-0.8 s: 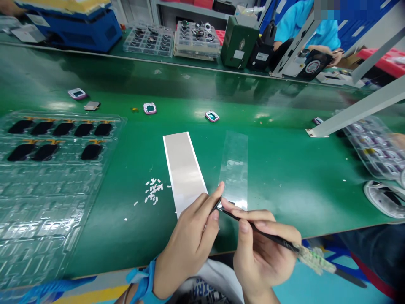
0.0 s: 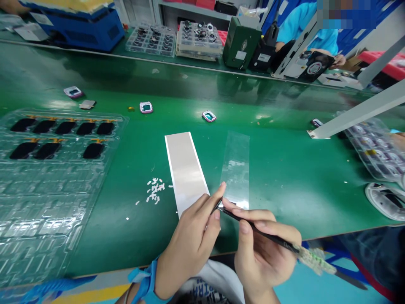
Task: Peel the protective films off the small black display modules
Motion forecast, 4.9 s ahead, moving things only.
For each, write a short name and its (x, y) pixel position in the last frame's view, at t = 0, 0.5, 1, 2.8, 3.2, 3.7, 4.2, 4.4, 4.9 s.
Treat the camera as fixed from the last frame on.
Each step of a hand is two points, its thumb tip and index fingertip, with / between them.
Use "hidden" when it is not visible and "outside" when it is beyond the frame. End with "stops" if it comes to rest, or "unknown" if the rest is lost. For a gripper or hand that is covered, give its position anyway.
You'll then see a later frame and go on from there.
black stick tool with taped handle: (278, 240) (277, 242) (283, 235) (251, 126) (194, 225) (193, 229) (188, 220) (182, 182) (191, 190)
small black display module: (218, 205) (218, 206) (217, 209) (203, 108) stops
small black display module: (93, 151) (93, 151) (93, 151) hidden (163, 228) (163, 217) (162, 217) (165, 216) (156, 216)
right hand: (243, 222)/(261, 228) (242, 222)/(257, 229) (251, 221)/(267, 228) (240, 126)/(235, 139) (177, 225)/(179, 213) (183, 210)/(175, 207) (184, 201)/(176, 203) (179, 189)/(172, 192) (163, 205)/(170, 212)

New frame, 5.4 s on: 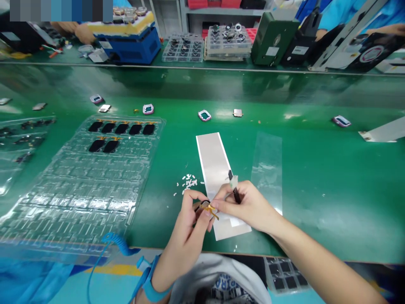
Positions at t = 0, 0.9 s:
black stick tool with taped handle: (236, 193) (243, 184)
right hand: (209, 205)/(214, 212) (235, 188)/(228, 202)

